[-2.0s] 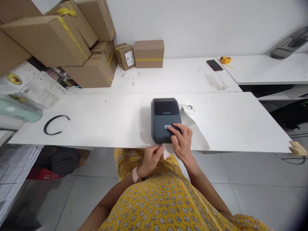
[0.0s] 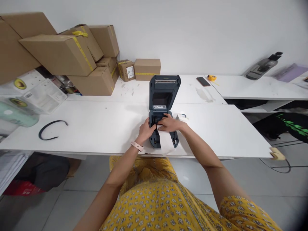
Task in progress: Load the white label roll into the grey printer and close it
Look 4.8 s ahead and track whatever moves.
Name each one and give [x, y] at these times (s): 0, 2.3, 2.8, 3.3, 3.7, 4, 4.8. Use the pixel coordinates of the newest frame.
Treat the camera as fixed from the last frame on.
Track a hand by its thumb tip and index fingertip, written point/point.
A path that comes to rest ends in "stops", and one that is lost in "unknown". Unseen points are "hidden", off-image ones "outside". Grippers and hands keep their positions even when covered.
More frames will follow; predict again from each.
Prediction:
grey label printer: [164, 114] [163, 113] [162, 111] [161, 111] [161, 111] [161, 120] [164, 126]
large white label roll: [183, 118] [181, 117] [161, 123] stops
small white paper roll: [163, 129] hidden [176, 109] stops
left hand: [154, 125]/[150, 118] [150, 126]/[149, 116] [150, 126]/[148, 116] [152, 125]/[150, 116] [159, 153]/[167, 145] [159, 152]/[166, 150] [159, 147]/[161, 139]
right hand: [158, 128]/[157, 128] [176, 123]/[171, 113] [161, 129]/[157, 121] [172, 82]/[169, 80] [169, 76]/[163, 77] [176, 99]/[169, 102] [171, 137]/[176, 127]

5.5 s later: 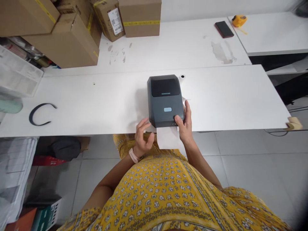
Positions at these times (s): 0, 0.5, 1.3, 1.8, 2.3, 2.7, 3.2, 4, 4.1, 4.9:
grey label printer: [166, 101] [165, 102] [165, 101] [165, 101] [166, 102] [165, 101] [165, 103] [166, 96] [166, 94] [165, 83]
large white label roll: [168, 138] [168, 139] [168, 137] [168, 137] [170, 139] [169, 140] [169, 140] [169, 140] [169, 140] [162, 100]
left hand: [153, 133]/[152, 126] [168, 139]/[162, 145] [157, 117]/[148, 104] [160, 117]/[149, 103] [166, 136]/[163, 142] [156, 132]/[155, 144] [153, 124]/[148, 109] [140, 107]/[137, 89] [138, 98]/[134, 85] unknown
right hand: [176, 117]/[186, 101] [177, 116]/[184, 102] [178, 116]/[177, 104] [177, 117]/[178, 105] [179, 118]/[180, 104] [173, 117]/[167, 110] [180, 121]/[180, 103] [195, 103]/[193, 71] [198, 80]/[202, 39] [160, 91]/[155, 83]

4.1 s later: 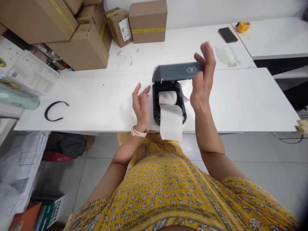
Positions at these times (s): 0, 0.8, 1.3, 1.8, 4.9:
grey label printer: [170, 91] [170, 83] stops
large white label roll: [167, 98] [167, 98] [167, 99] hidden [193, 103]
small white paper roll: [186, 97] [186, 97] [186, 97] [186, 97] [171, 96]
right hand: [200, 76]/[204, 41] [164, 90]/[160, 83] [165, 105]/[157, 89] unknown

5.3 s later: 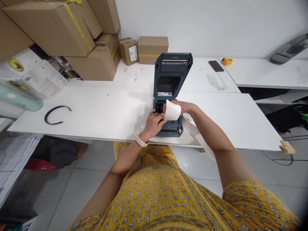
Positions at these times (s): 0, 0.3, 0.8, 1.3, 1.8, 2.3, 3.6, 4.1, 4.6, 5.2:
grey label printer: [169, 97] [169, 97] [169, 104] [167, 114] [168, 116] [167, 115] [168, 115] [169, 109] [168, 99] [169, 101]
small white paper roll: [170, 112] [167, 118] [170, 140] [170, 140] [170, 140] [170, 140] [170, 140] [170, 140] [170, 140] [166, 116]
left hand: [165, 120]/[165, 122] [165, 124]/[167, 125] [169, 136]/[171, 139] [170, 141]/[172, 135] [166, 137]/[167, 127] [158, 138]/[158, 144] [158, 132]/[153, 120] [152, 109]/[149, 101] [160, 113]/[155, 103] [160, 113]/[155, 102]

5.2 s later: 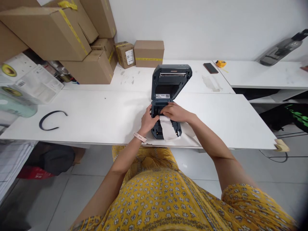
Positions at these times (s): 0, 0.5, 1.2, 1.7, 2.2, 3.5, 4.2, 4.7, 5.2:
large white label roll: [187, 126] [187, 126] [187, 126] [187, 126] [187, 126] [187, 126] [189, 117] [188, 118] [185, 112]
small white paper roll: [165, 119] [164, 119] [165, 117] [217, 85] [194, 96] [183, 101] stops
left hand: [158, 116]/[153, 104] [161, 100]/[153, 83] [160, 77]/[156, 76] [157, 101]/[151, 94] [163, 116]/[154, 100] [162, 117]/[154, 101] [153, 117]/[152, 105] stops
right hand: [164, 113]/[161, 116] [162, 120]/[161, 119] [162, 120]/[161, 118] [218, 86]/[210, 79] [188, 96]/[195, 94] [197, 100]/[195, 94] [188, 124]/[188, 111] [186, 127]/[190, 116] [181, 119]/[184, 104]

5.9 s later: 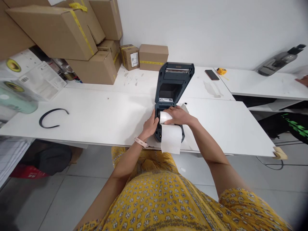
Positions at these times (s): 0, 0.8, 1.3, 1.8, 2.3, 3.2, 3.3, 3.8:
grey label printer: [170, 103] [170, 104] [172, 106] [175, 120] [170, 121] stops
large white label roll: [167, 117] [171, 151] stops
left hand: [158, 117]/[154, 109] [159, 118]/[155, 108] [157, 142]/[162, 131] [163, 150]/[170, 152] [166, 158]/[167, 151] [168, 130]/[157, 119] [168, 130]/[157, 119] [172, 149]/[169, 150]
right hand: [164, 122]/[163, 112] [181, 91]/[176, 87] [191, 65]/[179, 69] [192, 121]/[182, 116] [179, 131]/[181, 122] [180, 132]/[180, 125] [180, 132]/[180, 124] [181, 132]/[184, 121]

